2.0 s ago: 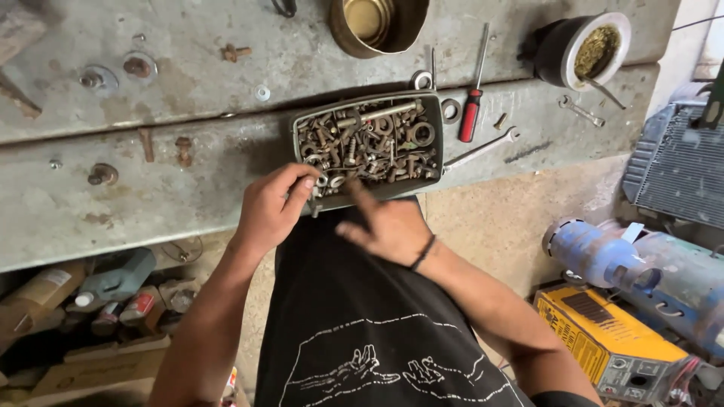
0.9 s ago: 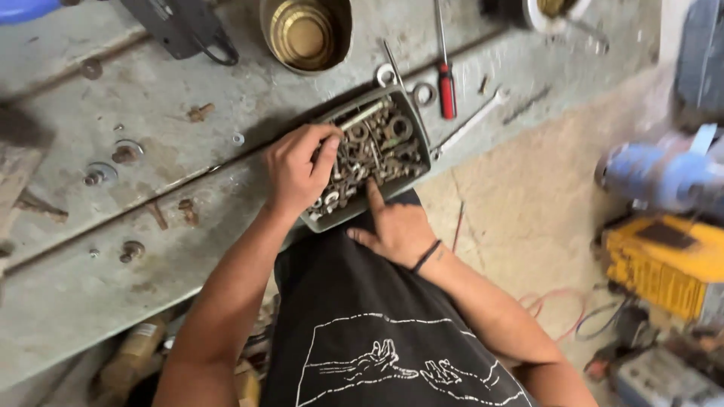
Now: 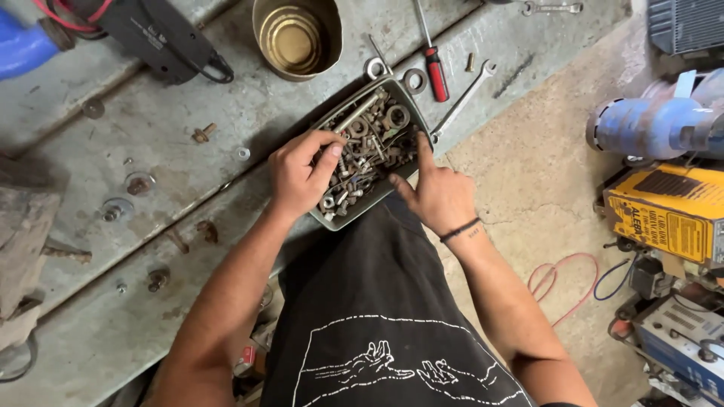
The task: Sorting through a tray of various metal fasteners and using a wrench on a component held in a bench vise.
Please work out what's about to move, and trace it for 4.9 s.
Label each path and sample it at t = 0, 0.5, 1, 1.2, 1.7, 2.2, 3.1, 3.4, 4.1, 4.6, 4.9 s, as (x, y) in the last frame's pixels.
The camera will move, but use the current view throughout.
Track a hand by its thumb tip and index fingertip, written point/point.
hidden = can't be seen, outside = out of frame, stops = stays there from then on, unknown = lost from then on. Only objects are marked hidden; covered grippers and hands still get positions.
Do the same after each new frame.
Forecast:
brass-colored bolt: hidden hidden hidden hidden hidden hidden (392, 208) (394, 215) (392, 225) (382, 223) (377, 221)
left hand: (338, 140)/(345, 140) (344, 142)/(347, 141) (346, 141)/(351, 141) (346, 143)/(349, 142) (353, 146)/(351, 136) (355, 148)/(354, 139) (388, 208)/(390, 193) (390, 219)/(392, 203) (391, 229)/(391, 213) (380, 236)/(383, 228) (369, 229)/(370, 221)
right hand: (392, 181)/(419, 139) (348, 235)/(362, 215) (333, 255)/(342, 206) (365, 202)/(382, 171) (388, 169)/(392, 148) (379, 167)/(402, 152) (387, 215)/(406, 209) (394, 225)/(406, 221) (395, 235)/(401, 220) (399, 202)/(391, 234) (396, 196)/(389, 238)

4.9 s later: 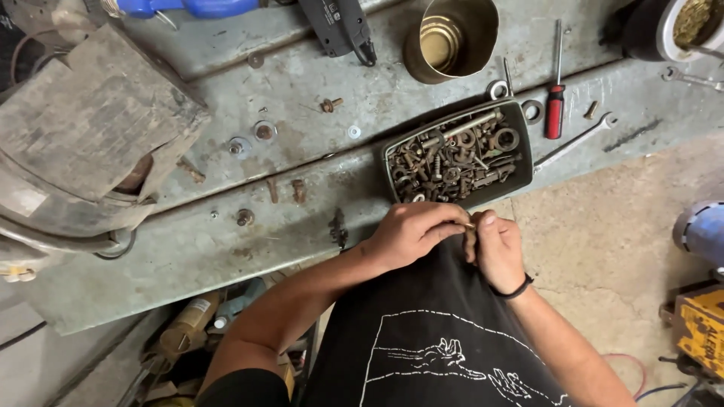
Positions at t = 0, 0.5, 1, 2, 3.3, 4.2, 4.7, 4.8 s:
brass-colored bolt: (466, 225) (465, 215) (471, 229) (479, 235) (513, 244) outside outside hidden
left hand: (463, 227)/(469, 219) (461, 215)/(463, 201) (467, 229)/(467, 214) (474, 240)/(480, 222) (512, 244)/(518, 237) outside outside outside
right hand: (489, 209)/(466, 248) (459, 225)/(470, 208) (472, 240)/(473, 224) (484, 243)/(483, 229) (532, 228)/(498, 270) outside outside outside

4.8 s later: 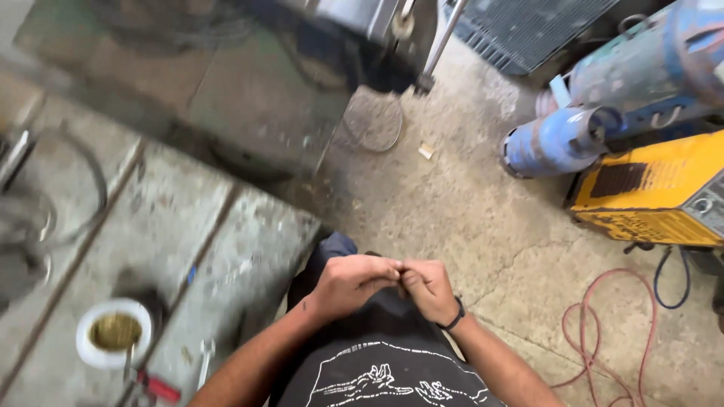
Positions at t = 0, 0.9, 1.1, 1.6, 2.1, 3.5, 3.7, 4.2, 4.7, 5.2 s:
round metal cupped washer: (403, 25) (403, 2) (404, 6) (402, 13) (407, 6) hidden (294, 126) stops
left hand: (398, 279)/(399, 278) (372, 114)/(373, 109) (388, 88)/(389, 84) (392, 45)/(390, 33) (419, 14)/(397, 19) (300, 126)/(295, 128) (294, 126)/(282, 116) (317, 101)/(319, 99) (337, 102)/(339, 98) (315, 123)/(305, 108)
right hand: (409, 272)/(397, 285) (396, 41)/(413, 10) (403, 35)/(406, 10) (414, 36)/(389, 12) (414, 20)/outside (394, 31)/(405, 15) (394, 32)/(406, 18) (400, 36)/(401, 18) (393, 31)/(397, 17) (390, 81)/(388, 77)

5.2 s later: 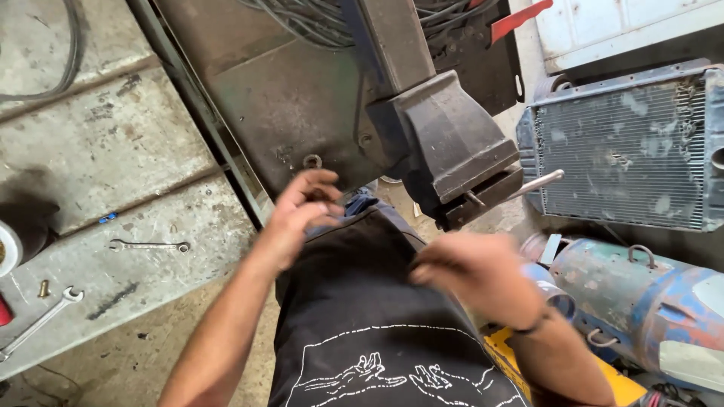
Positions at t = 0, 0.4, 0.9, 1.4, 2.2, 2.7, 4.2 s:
brass-colored bolt: hidden (337, 221) (320, 247) (294, 255) (310, 248) (315, 249) (326, 246)
left hand: (326, 206)/(331, 177) (339, 226)/(337, 206) (319, 265)/(313, 241) (285, 265)/(283, 253) (299, 257)/(297, 244) (293, 245)/(313, 255) (303, 248)/(323, 238)
right hand: (414, 268)/(416, 263) (337, 250)/(347, 228) (317, 251)/(326, 250) (300, 267)/(300, 236) (318, 236)/(313, 243) (320, 252)/(314, 242) (333, 246)/(325, 233)

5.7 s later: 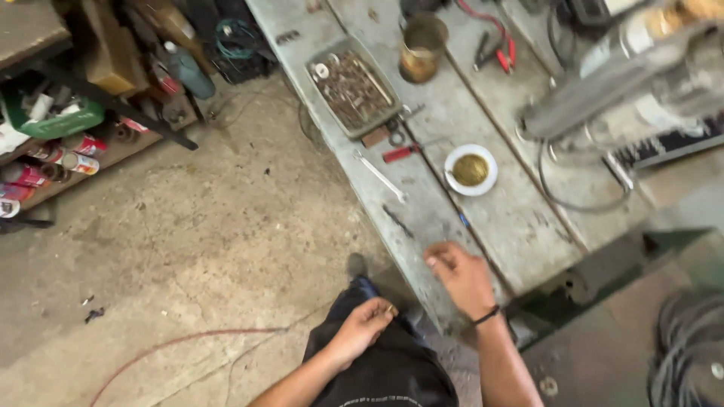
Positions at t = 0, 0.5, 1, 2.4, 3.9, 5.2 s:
brass-colored bolt: (390, 310) (293, 212) hidden hidden hidden (302, 33)
left hand: (392, 313)/(396, 315) (290, 216)/(298, 215) (260, 117)/(268, 115) (328, 20)/(318, 25) (328, 17)/(329, 32) (297, 27)/(302, 31)
right hand: (431, 263)/(429, 256) (306, 212)/(312, 201) (278, 117)/(279, 119) (319, 68)/(313, 72) (341, 37)/(344, 42) (310, 32)/(306, 52)

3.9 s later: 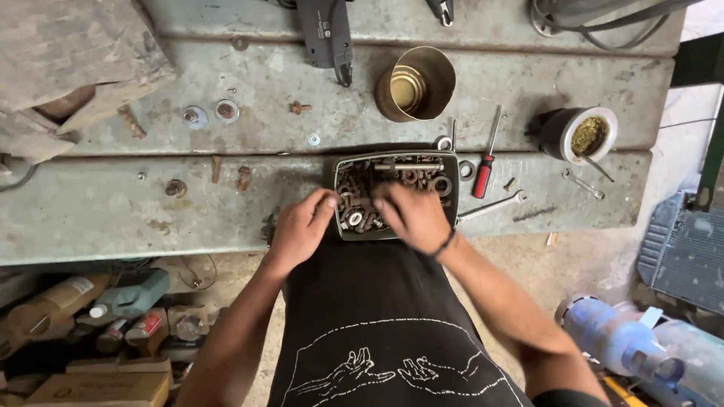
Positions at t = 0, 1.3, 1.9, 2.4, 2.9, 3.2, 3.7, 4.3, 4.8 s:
brass-colored bolt: hidden (370, 260) (396, 269) (410, 270) (343, 230) (308, 209) (315, 206) (318, 212) (324, 207)
shiny silver flat washer: (355, 218) (355, 218) (355, 218) (355, 218) (355, 218) (365, 214) hidden hidden (412, 212)
left hand: (332, 200)/(338, 202) (372, 269)/(364, 257) (397, 284)/(388, 269) (411, 278)/(400, 272) (335, 240)/(347, 242) (299, 216)/(309, 216) (309, 218)/(316, 214) (312, 223)/(314, 216) (316, 215)/(318, 210)
right hand: (377, 202)/(376, 197) (384, 254)/(385, 260) (407, 275)/(404, 262) (421, 271)/(423, 271) (393, 246)/(392, 231) (367, 252)/(360, 222) (367, 258)/(358, 227) (398, 242)/(413, 238) (416, 244)/(402, 219)

